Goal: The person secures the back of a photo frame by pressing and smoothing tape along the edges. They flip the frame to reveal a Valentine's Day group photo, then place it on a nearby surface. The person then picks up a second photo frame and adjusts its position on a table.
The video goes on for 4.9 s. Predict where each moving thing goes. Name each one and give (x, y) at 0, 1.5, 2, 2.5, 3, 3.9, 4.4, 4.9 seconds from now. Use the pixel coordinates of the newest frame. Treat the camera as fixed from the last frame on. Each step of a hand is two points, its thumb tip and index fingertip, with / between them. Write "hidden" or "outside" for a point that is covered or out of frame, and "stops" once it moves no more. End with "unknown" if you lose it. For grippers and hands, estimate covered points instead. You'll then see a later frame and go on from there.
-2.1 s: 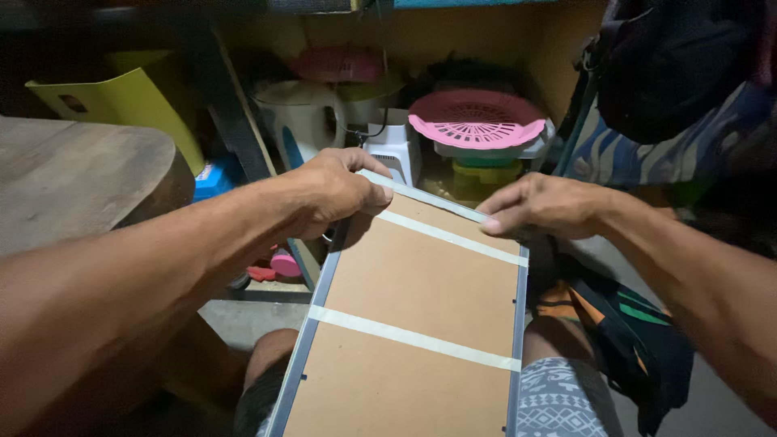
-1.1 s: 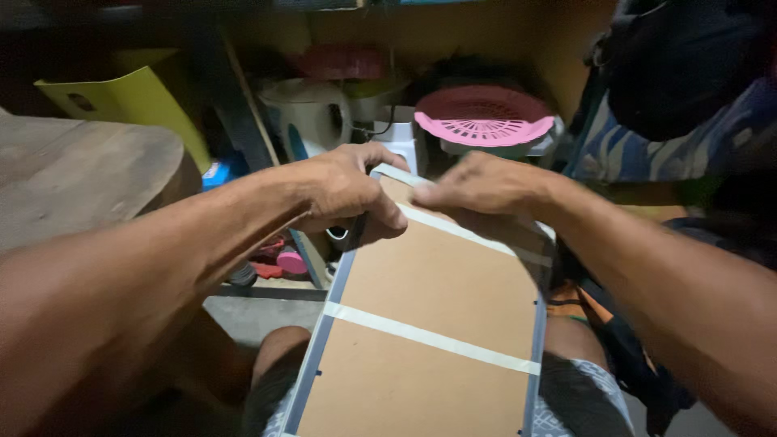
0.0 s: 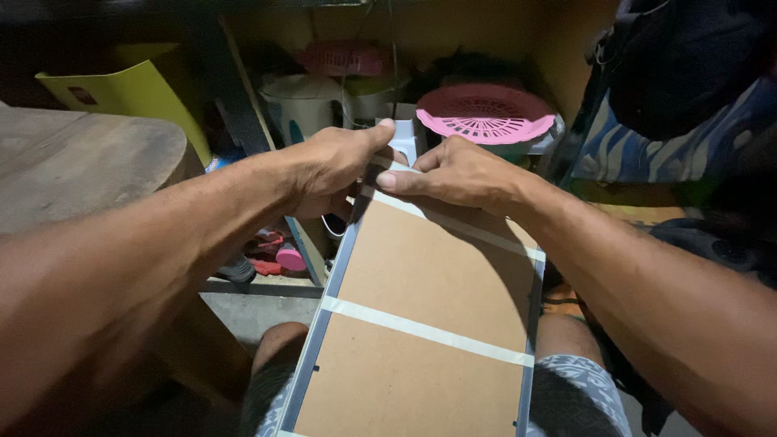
photo frame with taped brown backing: (425, 328) (426, 328) (424, 330) (421, 326) (414, 327) (402, 319) (407, 316) (414, 318)
left hand: (385, 121)/(401, 163) (399, 135)/(408, 179) (401, 142)/(405, 167) (410, 140)/(405, 172) (385, 159)/(378, 186) (393, 188)/(359, 177) (393, 219)/(368, 169) (398, 223)/(375, 168)
right hand: (386, 185)/(413, 201) (469, 206)/(468, 210) (474, 214)/(477, 213) (510, 198)/(505, 205) (486, 209)/(476, 220) (429, 200)/(465, 223) (427, 205)/(456, 221) (484, 256)/(473, 196)

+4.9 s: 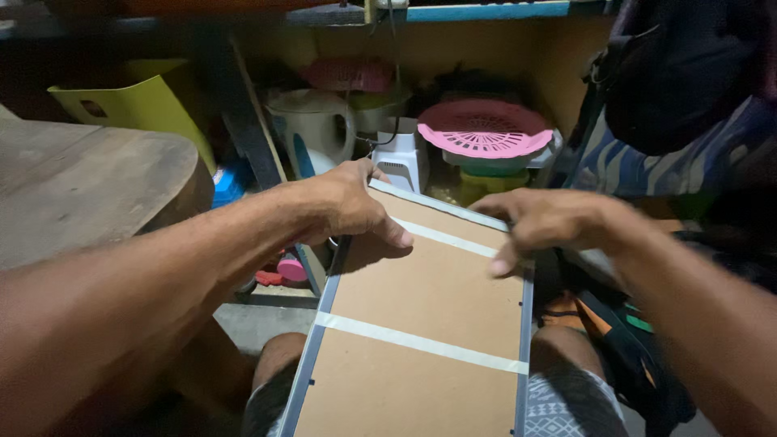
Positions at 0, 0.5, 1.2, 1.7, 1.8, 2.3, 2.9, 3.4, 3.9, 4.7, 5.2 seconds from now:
photo frame with taped brown backing: (420, 340) (420, 336) (417, 339) (416, 351) (416, 352) (404, 359) (408, 361) (405, 364) (407, 361) (415, 361) (420, 355)
left hand: (406, 244)/(383, 188) (405, 238)/(378, 186) (404, 246)/(374, 185) (394, 192)/(377, 201) (397, 196)/(375, 204) (413, 223)/(355, 217) (412, 226)/(353, 218) (424, 223)/(356, 225) (411, 225)/(361, 217) (395, 218)/(355, 219) (389, 188)/(397, 194)
right hand: (491, 278)/(481, 216) (488, 234)/(481, 211) (497, 216)/(499, 243) (495, 224)/(488, 229) (489, 224)/(485, 228) (447, 230)/(486, 251) (456, 228)/(473, 240) (460, 226)/(471, 224) (480, 224)/(475, 220) (512, 226)/(497, 220) (521, 234)/(506, 227)

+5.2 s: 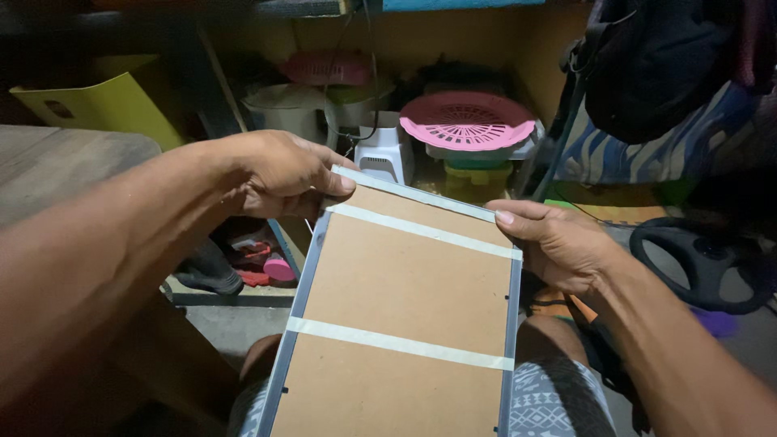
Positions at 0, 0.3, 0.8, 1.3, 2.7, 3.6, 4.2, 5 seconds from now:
photo frame with taped brown backing: (401, 340) (408, 337) (406, 335) (401, 340) (380, 327) (405, 334) stops
left hand: (360, 175)/(371, 181) (355, 171)/(365, 175) (370, 181)/(353, 184) (387, 197)/(329, 194) (349, 173)/(335, 196) (376, 173)/(351, 186) (368, 165)/(344, 187) (381, 171)/(342, 196)
right hand: (498, 214)/(485, 208) (504, 209)/(487, 206) (492, 208)/(486, 203) (461, 206)/(482, 213) (459, 203)/(468, 213) (496, 223)/(491, 205) (494, 245)/(505, 188) (484, 267)/(524, 175)

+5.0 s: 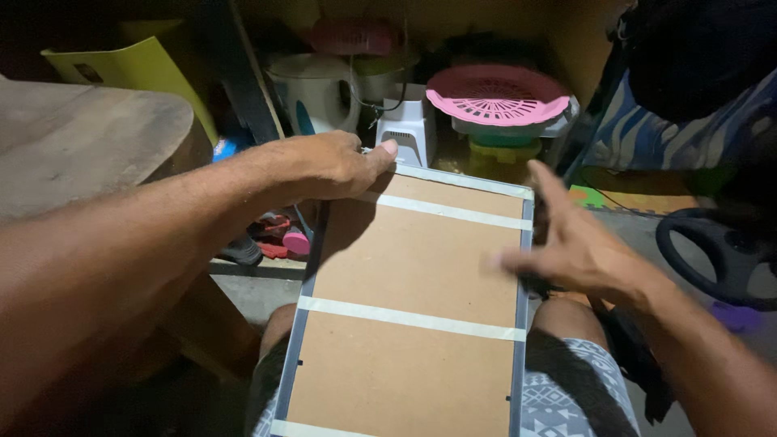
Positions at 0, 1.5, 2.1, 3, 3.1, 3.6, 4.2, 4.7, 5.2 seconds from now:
photo frame with taped brown backing: (412, 317) (398, 319) (422, 306) (427, 307) (427, 308) (425, 305) (426, 305) (422, 307) (429, 310)
left hand: (394, 149)/(351, 173) (400, 192)/(332, 175) (388, 149)/(385, 163) (382, 181)/(375, 167) (393, 153)/(372, 167) (377, 129)/(376, 150) (377, 124)/(381, 148) (412, 167)/(363, 158) (379, 105)/(382, 126)
right hand: (493, 254)/(540, 162) (434, 181)/(475, 202) (482, 179)/(496, 207) (489, 178)/(510, 212) (486, 176)/(508, 210) (490, 177)/(508, 204) (490, 179)/(508, 202) (484, 179)/(502, 199) (491, 180)/(511, 204)

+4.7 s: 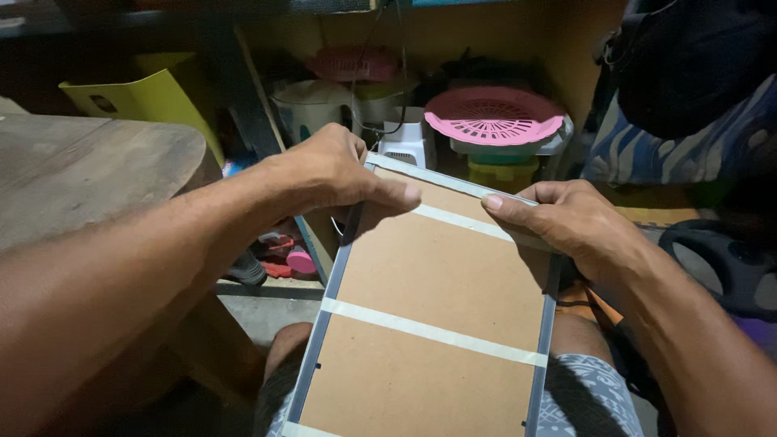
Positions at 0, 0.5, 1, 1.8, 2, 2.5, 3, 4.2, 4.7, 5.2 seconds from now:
photo frame with taped brown backing: (433, 330) (440, 333) (438, 331) (430, 344) (429, 346) (420, 347) (418, 328) (470, 306) (477, 275) (488, 242)
left hand: (417, 195)/(370, 188) (384, 139)/(387, 158) (355, 109)/(365, 148) (391, 171)/(378, 180) (400, 185)/(385, 187) (410, 192)/(367, 203) (396, 143)/(367, 177) (380, 88)/(390, 134) (403, 116)/(414, 148) (440, 104)/(449, 140)
right hand: (486, 203)/(505, 221) (493, 204)/(513, 226) (492, 202)/(512, 225) (481, 218)/(499, 235) (478, 219)/(495, 234) (473, 205)/(487, 230) (535, 185)/(500, 199) (577, 170)/(554, 167) (594, 147)/(573, 144) (619, 138)/(593, 141)

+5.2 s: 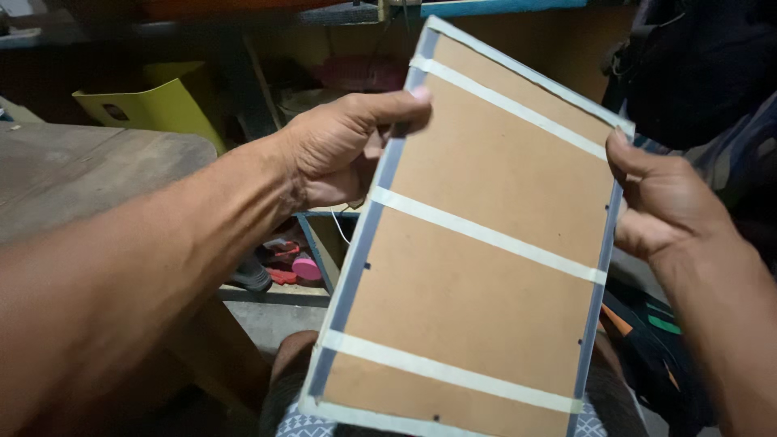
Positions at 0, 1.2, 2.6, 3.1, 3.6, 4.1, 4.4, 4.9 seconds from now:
photo frame with taped brown backing: (483, 237) (469, 245) (548, 152) (447, 303) (464, 323) (482, 323) (489, 322) (490, 321)
left hand: (428, 98)/(440, 134) (413, 97)/(411, 131) (537, 82)/(518, 92) (516, 153)/(518, 150) (525, 202)/(548, 161) (551, 206)/(569, 157) (549, 210)/(575, 162) (540, 223)/(569, 164)
right hand: (617, 130)/(592, 134) (606, 134)/(584, 134) (536, 165)/(493, 161) (525, 207)/(482, 220) (524, 224)/(489, 235) (512, 234)/(500, 243) (511, 235)/(506, 241) (506, 239)/(491, 246)

